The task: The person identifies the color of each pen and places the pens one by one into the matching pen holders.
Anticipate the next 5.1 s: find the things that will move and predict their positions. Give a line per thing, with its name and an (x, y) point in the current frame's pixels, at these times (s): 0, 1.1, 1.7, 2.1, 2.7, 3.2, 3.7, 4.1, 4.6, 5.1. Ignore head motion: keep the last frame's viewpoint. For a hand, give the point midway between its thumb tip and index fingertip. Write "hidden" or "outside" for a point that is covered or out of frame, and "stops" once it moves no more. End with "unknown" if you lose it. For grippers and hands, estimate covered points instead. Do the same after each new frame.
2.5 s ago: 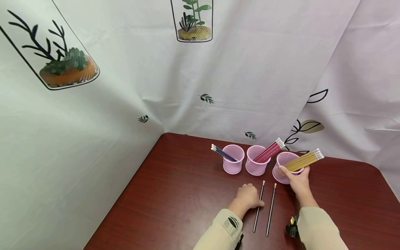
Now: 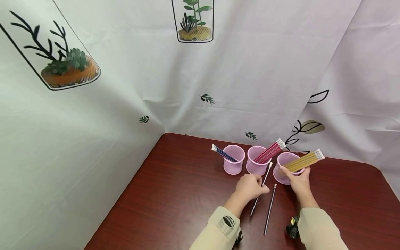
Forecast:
dark blue pencil: (261, 190) (251, 166) (242, 158) (233, 148) (224, 148) (225, 153) stops
left hand: (261, 190) (250, 161) (238, 149) (229, 144) (219, 146) (219, 153) (221, 155) (221, 158) (228, 161) (266, 204)

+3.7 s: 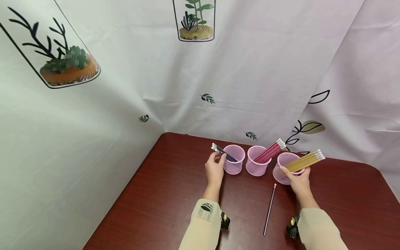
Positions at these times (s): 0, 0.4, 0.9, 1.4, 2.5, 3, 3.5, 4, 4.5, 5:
dark blue pencil: (269, 210) (269, 210) (269, 210) (269, 210) (265, 207) (260, 202) (260, 194) (262, 191) (260, 177) (245, 152)
left hand: (222, 155) (222, 157) (228, 161) (266, 204) (266, 207) (263, 202) (263, 193) (264, 187) (261, 169) (240, 145)

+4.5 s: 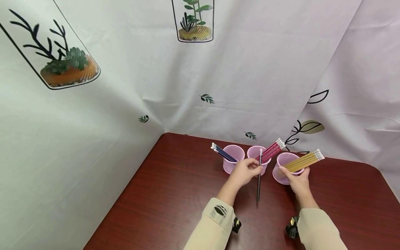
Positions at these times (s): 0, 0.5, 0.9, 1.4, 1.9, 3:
dark blue pencil: (259, 177) (244, 152) (230, 143) (226, 148) (229, 154) (226, 152)
left hand: (260, 169) (240, 145) (223, 141) (220, 145) (224, 151) (220, 154)

